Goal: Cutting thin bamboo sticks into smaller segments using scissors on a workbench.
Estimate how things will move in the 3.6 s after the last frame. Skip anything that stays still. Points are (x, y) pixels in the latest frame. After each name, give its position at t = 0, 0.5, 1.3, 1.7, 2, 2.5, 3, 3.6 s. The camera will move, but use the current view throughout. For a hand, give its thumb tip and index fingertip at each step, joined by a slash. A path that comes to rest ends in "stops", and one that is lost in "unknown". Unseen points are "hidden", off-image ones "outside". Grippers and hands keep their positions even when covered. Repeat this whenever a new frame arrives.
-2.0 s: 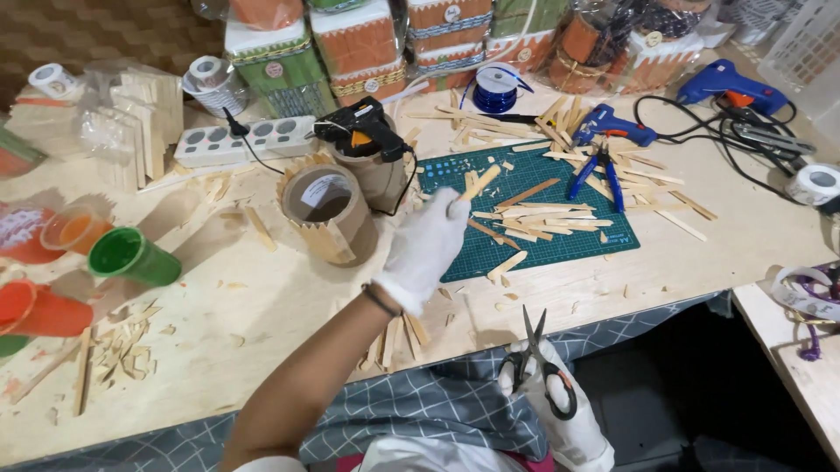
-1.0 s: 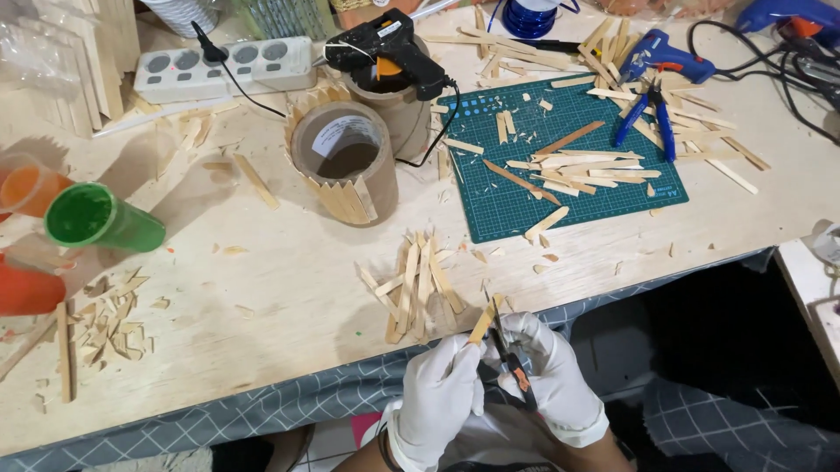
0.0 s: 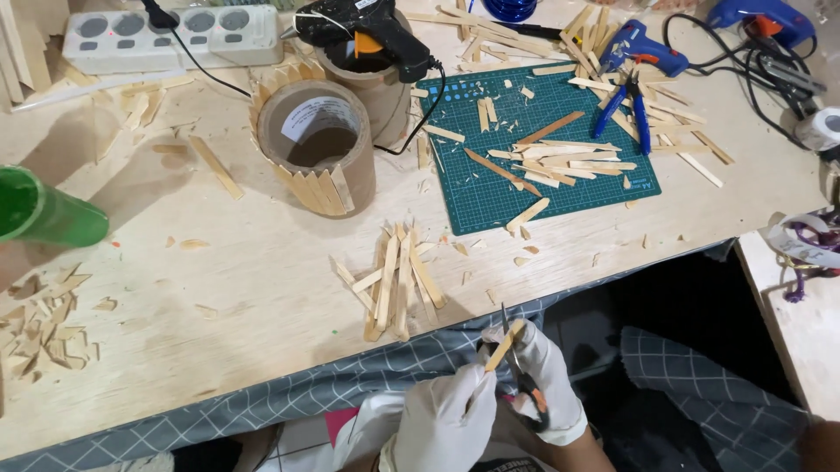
black and orange scissors: (516, 364) (526, 366) (570, 300) (570, 284) (578, 277) (608, 274) stops
flat bamboo stick: (503, 347) (511, 353) (470, 313) (397, 255) hidden hidden hidden hidden
bunch of bamboo sticks: (505, 39) (505, 39) (505, 39) (505, 39) (505, 39) (505, 39) (508, 55) (526, 63)
left hand: (482, 375)/(476, 389) (489, 377)/(481, 391) (451, 333)/(455, 351) (417, 278)/(404, 283) (431, 250)/(399, 287) (490, 40)/(483, 46) (476, 54)/(488, 41) (498, 48)/(506, 35)
right hand: (511, 399)/(495, 334) (518, 402)/(509, 341) (562, 317)/(559, 294) (563, 299)/(562, 278) (571, 297)/(581, 286) (605, 288)/(604, 280) stops

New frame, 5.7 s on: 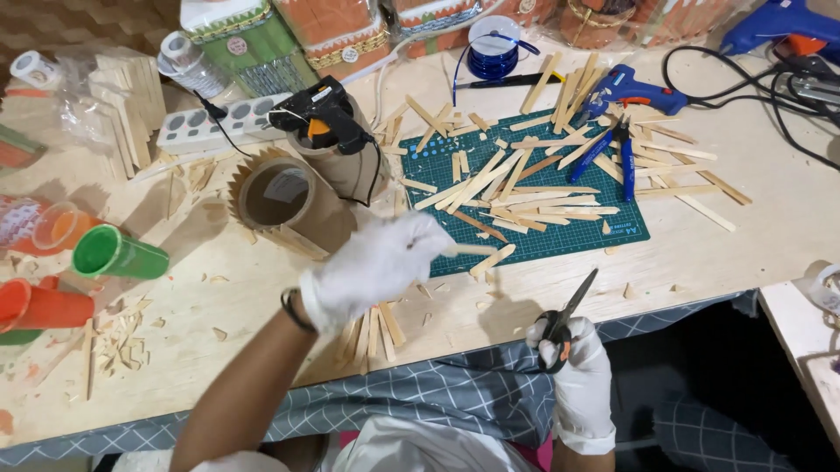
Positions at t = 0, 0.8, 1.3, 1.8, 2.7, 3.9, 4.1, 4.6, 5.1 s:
black and orange scissors: (562, 323) (463, 384) (447, 392) (434, 387) (422, 417) (476, 378) (502, 362) (522, 347) (537, 355)
flat bamboo stick: (466, 249) (418, 354) (407, 370) (403, 371) (406, 390) (406, 369) (347, 299) (345, 297) hidden
flat bamboo stick: hidden (440, 197) (440, 197) (440, 197) (440, 197) (440, 197) (440, 197) (440, 197) (459, 180)
left hand: (444, 238)/(444, 256) (397, 362)/(412, 353) (401, 398)/(377, 429) (407, 400)/(372, 422) (406, 416)/(379, 443) (407, 387)/(426, 392) (381, 329)/(374, 345) (333, 322)/(328, 333) (456, 166)/(439, 190)
right hand: (540, 345)/(560, 336) (450, 411)/(466, 358) (431, 417)/(445, 372) (420, 412)/(432, 377) (405, 449)/(418, 395) (452, 396)/(463, 372) (485, 372)/(493, 354) (500, 368)/(523, 356) (522, 378)/(539, 368)

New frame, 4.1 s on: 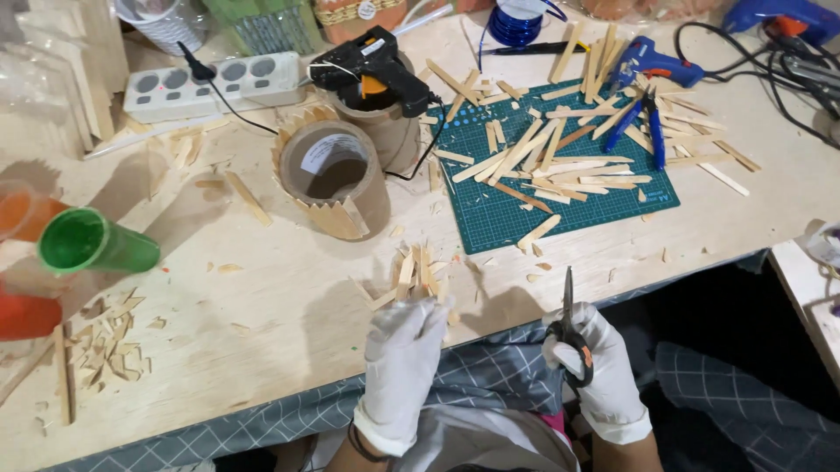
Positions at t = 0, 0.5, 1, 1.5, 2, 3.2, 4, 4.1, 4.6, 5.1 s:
black and orange scissors: (568, 330) (575, 315) (584, 322) (581, 319) (545, 350) (515, 366) (570, 312) (571, 312) (584, 309) (617, 314)
flat bamboo stick: (478, 167) (478, 167) (499, 149) (521, 130) (511, 322) (498, 357) (452, 314) (408, 278) hidden hidden
left hand: (444, 308)/(438, 326) (403, 304)/(398, 316) (501, 134)/(480, 159) (504, 161)/(488, 153) (497, 367)/(526, 371) (468, 389)/(447, 412) (438, 335)/(443, 349) (417, 317)/(422, 317) (473, 247)/(438, 271) (481, 155)/(490, 173)
right hand: (554, 343)/(555, 324) (555, 338)/(577, 324) (572, 346)/(587, 334) (571, 344)/(585, 330) (541, 382)/(538, 323) (499, 393)/(500, 351) (559, 333)/(565, 319) (561, 332)/(561, 317) (581, 329)/(589, 315) (610, 334)/(617, 314)

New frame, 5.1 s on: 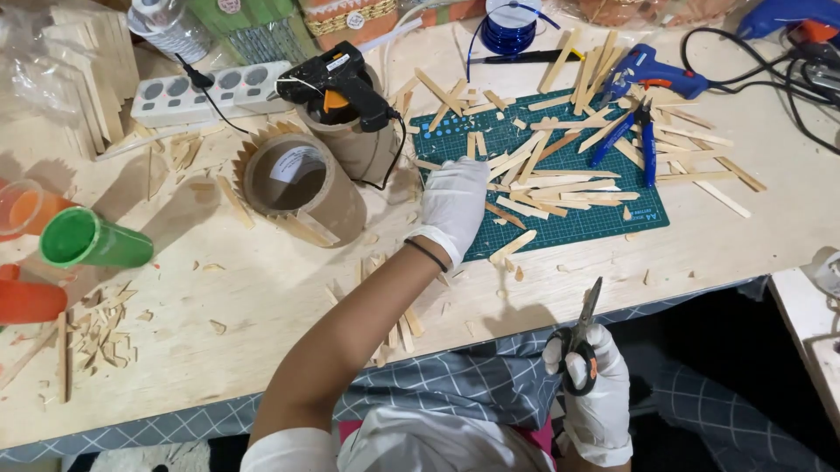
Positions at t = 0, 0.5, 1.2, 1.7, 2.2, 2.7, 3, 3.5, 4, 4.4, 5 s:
black and orange scissors: (579, 337) (562, 344) (515, 355) (469, 379) (454, 371) (459, 365) (577, 320) (561, 313) (576, 335) (520, 351) (474, 371)
flat bamboo stick: (465, 161) (474, 146) (450, 327) (445, 353) (438, 355) (443, 353) (418, 342) hidden hidden hidden hidden
flat bamboo stick: hidden hidden (462, 178) (462, 178) (462, 178) (462, 178) (462, 178) (462, 178) (470, 224) (478, 272) (449, 346)
left hand: (444, 169)/(458, 186) (446, 173)/(459, 174) (427, 351)/(441, 366) (427, 379)/(407, 400) (417, 383)/(389, 409) (426, 377)/(397, 403) (391, 368)/(394, 378) (360, 316)/(370, 312) (435, 171)/(439, 161) (451, 292)/(453, 298) (431, 367)/(429, 369)
right hand: (570, 357)/(580, 337) (552, 364)/(563, 350) (484, 375)/(499, 330) (451, 403)/(471, 343) (435, 397)/(447, 359) (441, 385)/(460, 370) (567, 336)/(559, 305) (559, 332)/(544, 302) (574, 355)/(555, 318) (495, 372)/(515, 318) (456, 394)/(471, 341)

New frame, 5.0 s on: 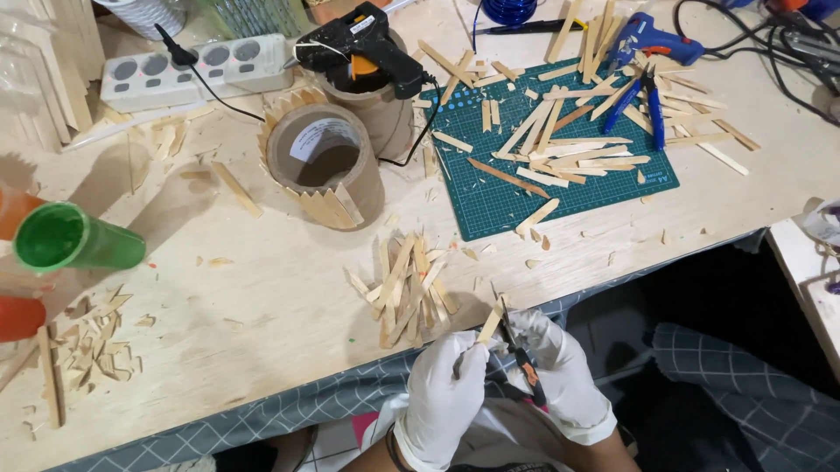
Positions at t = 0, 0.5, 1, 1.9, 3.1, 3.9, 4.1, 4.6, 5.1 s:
black and orange scissors: (514, 346) (509, 344) (523, 344) (539, 351) (554, 334) (616, 319) (611, 314) (544, 323) (516, 353)
flat bamboo stick: (490, 324) (486, 325) (498, 335) (490, 326) (419, 261) hidden hidden hidden hidden
flat bamboo stick: (517, 132) (517, 132) (517, 132) (517, 132) (517, 132) (523, 115) (534, 101) (504, 289) (490, 332)
left hand: (475, 346)/(472, 349) (473, 348)/(469, 354) (480, 357)/(472, 381) (477, 352)/(465, 373) (434, 278)/(379, 297) (479, 135)/(481, 132) (499, 127)/(492, 124) (488, 332)/(485, 346) (465, 375)/(469, 379)
right hand: (499, 371)/(508, 318) (498, 369)/(502, 334) (517, 371)/(503, 308) (533, 373)/(509, 306) (556, 360)/(534, 303) (622, 345)/(585, 294) (605, 338)/(586, 289) (536, 352)/(542, 311) (503, 376)/(505, 335)

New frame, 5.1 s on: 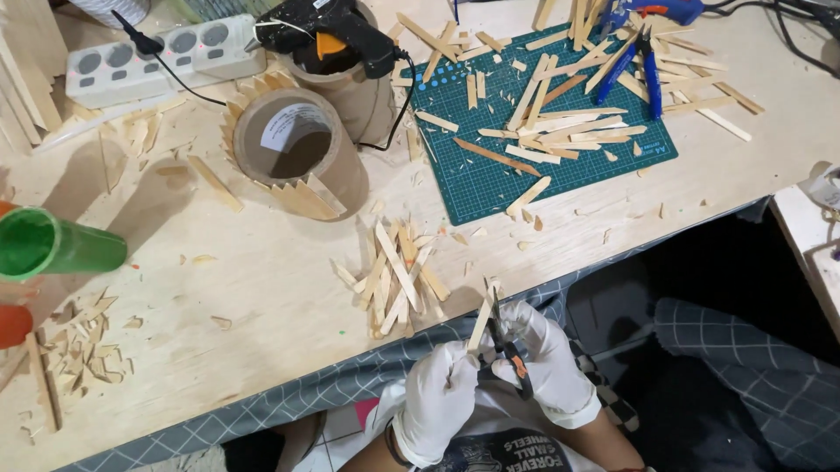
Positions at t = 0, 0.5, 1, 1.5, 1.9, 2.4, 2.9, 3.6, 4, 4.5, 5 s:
black and orange scissors: (505, 341) (496, 336) (511, 341) (578, 285) (583, 286) (606, 282) (626, 287) (578, 293) (559, 300) (565, 299) (526, 325)
flat bamboo stick: (482, 319) (475, 324) (488, 330) (471, 323) (390, 252) hidden hidden hidden hidden hidden hidden
flat bamboo stick: (528, 93) (528, 93) (528, 93) (528, 93) (528, 93) (528, 93) (532, 85) (509, 179) (479, 220) (506, 242) (506, 242)
left hand: (458, 362)/(462, 367) (456, 361)/(442, 387) (464, 368)/(450, 390) (460, 359)/(451, 381) (387, 296)/(394, 303) (497, 234)/(504, 228) (482, 123)/(482, 122) (465, 206)/(465, 194) (454, 222)/(443, 224) (425, 228)/(431, 241) (478, 330)/(479, 342)
right hand: (493, 365)/(495, 322) (480, 362)/(494, 335) (497, 361)/(488, 311) (562, 307)/(565, 286) (568, 302)/(561, 277) (600, 301)/(603, 285) (611, 300)/(622, 304) (559, 307)/(575, 310) (541, 317)/(562, 318) (547, 316)/(568, 313) (513, 341)/(514, 291)

